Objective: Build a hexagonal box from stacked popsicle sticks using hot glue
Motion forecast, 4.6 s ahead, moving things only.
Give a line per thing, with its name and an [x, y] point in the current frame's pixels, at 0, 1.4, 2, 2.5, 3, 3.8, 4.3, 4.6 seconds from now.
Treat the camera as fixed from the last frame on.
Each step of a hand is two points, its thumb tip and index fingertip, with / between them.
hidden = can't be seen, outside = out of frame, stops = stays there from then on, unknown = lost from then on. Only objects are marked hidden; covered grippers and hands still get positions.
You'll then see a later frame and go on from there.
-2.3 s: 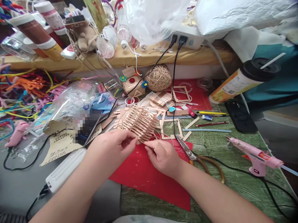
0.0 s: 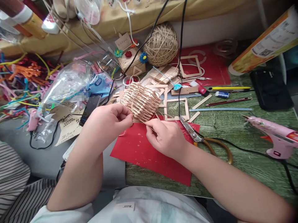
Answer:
left hand: [129, 120]/[128, 123] [131, 118]/[126, 122] [127, 121]/[125, 122] [127, 122]/[125, 124] [128, 125]/[128, 126] [130, 127]/[129, 119] [128, 124]/[130, 124] [125, 128]/[127, 127]
right hand: [150, 128]/[147, 129] [145, 125]/[143, 124] [146, 126]/[143, 125] [146, 127]/[143, 126] [146, 126]/[144, 126] [146, 126]/[144, 128] stops

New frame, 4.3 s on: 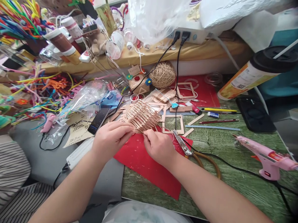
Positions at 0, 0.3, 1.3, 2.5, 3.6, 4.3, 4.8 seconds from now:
flat popsicle stick: [141, 132] [140, 133] [142, 131] [143, 131] [143, 129] [143, 129] [144, 126]
left hand: [131, 132]/[133, 132] [128, 135]/[130, 135] [131, 129]/[131, 129] [131, 133]/[135, 130] [134, 134]/[139, 132] [131, 134]/[135, 136] [126, 134]/[130, 133]
right hand: [146, 135]/[144, 137] [145, 136]/[144, 138] [147, 136]/[145, 135] [148, 135]/[145, 133] [147, 133]/[144, 132] [147, 133]/[143, 132] [149, 130]/[146, 129]

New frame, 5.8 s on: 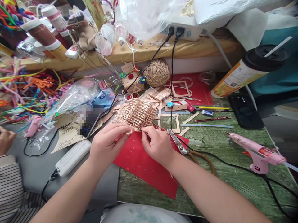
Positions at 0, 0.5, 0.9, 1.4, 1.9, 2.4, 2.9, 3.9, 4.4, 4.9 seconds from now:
hexagonal popsicle-stick box: [139, 113] [139, 114] [138, 114] [137, 114] [137, 114] [140, 120] stops
orange-handled scissors: [184, 151] [184, 151] [184, 151] [184, 151] [184, 151] [184, 151] [184, 151] [184, 151] [184, 151] [206, 178]
strand of jute twine: [131, 131] [128, 132] [128, 141] [129, 136] [129, 138] [126, 134] [133, 137] [129, 147] [125, 148] [121, 147]
flat popsicle stick: [139, 129] [140, 130] [139, 129] [139, 130] [139, 132] [137, 153] [146, 154] stops
left hand: [128, 134]/[132, 132] [121, 133]/[121, 129] [112, 132]/[114, 130] [128, 143]/[121, 153] [124, 147]/[114, 157] [119, 140]/[121, 144] [126, 146]/[128, 147] [124, 156]/[125, 156] [118, 158]/[119, 157] [111, 159]/[115, 156]
right hand: [144, 133]/[142, 132] [145, 133]/[142, 133] [144, 134]/[142, 133] [144, 136]/[140, 134] [144, 139]/[141, 136] [144, 153]/[145, 160] [159, 125]/[155, 120] [160, 142]/[153, 133] [193, 172]/[190, 156] [195, 198]/[206, 185]

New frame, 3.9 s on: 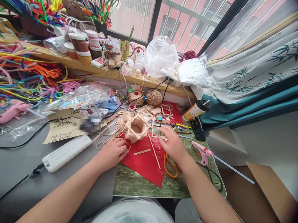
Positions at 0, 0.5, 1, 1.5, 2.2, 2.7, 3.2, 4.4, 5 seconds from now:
orange-handled scissors: [167, 154] [168, 153] [182, 167] [146, 180] [134, 162] [133, 162] [149, 172] [177, 161] [177, 155]
strand of jute twine: [130, 146] [127, 149] [123, 150] [122, 153] [118, 152] [119, 155] [110, 157] [134, 157] [134, 157]
left hand: [127, 152]/[126, 153] [123, 152]/[122, 153] [117, 153]/[118, 152] [117, 157]/[117, 158] [117, 157]/[119, 158] [117, 159]/[118, 162] [109, 155]/[109, 160] [127, 105]/[123, 108] [132, 143]/[141, 132]
right hand: [160, 139]/[156, 133] [174, 166]/[172, 156] [177, 179]/[183, 171] [152, 193]/[146, 191] [136, 161]/[134, 173] [132, 161]/[136, 173] [146, 185]/[152, 175] [182, 170]/[182, 162] [180, 165]/[183, 159]

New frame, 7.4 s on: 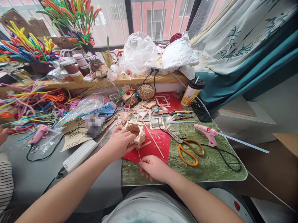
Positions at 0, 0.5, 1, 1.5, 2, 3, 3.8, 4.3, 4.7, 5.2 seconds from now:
hexagonal popsicle-stick box: [134, 134] [136, 133] [136, 133] [136, 135] [135, 134] [135, 134] [136, 137] [137, 138] stops
strand of jute twine: [139, 155] [139, 157] [138, 157] [131, 156] stops
left hand: [136, 144]/[133, 143] [139, 141]/[133, 142] [138, 141]/[134, 142] [133, 145]/[135, 133] [130, 149]/[121, 129] [130, 143]/[125, 127] [131, 147]/[130, 126] [131, 145]/[132, 128] [130, 146]/[130, 129] [136, 139]/[136, 125]
right hand: [136, 162]/[142, 171] [139, 171]/[146, 176] [139, 173]/[147, 178] [143, 161]/[149, 168] [145, 144]/[143, 140] [147, 139]/[146, 134] [148, 142]/[148, 139] [148, 145]/[147, 143] stops

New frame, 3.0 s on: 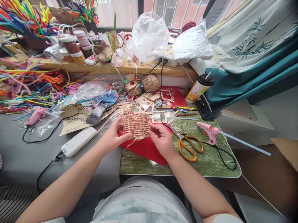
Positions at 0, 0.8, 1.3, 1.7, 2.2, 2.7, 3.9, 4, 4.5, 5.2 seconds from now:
left hand: [132, 133]/[128, 117] [133, 137]/[134, 116] [133, 136]/[135, 119] [132, 136]/[134, 119] [138, 130]/[139, 116] [135, 130]/[137, 115] [131, 131]/[135, 118] [130, 131]/[134, 118] [128, 131]/[131, 119] [130, 138]/[135, 119]
right hand: [150, 131]/[149, 126] [151, 134]/[151, 131] [151, 137]/[150, 135] [150, 138]/[149, 136] [151, 137]/[149, 134] [150, 138]/[147, 131] [147, 138]/[142, 132] [147, 138]/[143, 131] [145, 143]/[141, 137] [145, 141]/[143, 136]

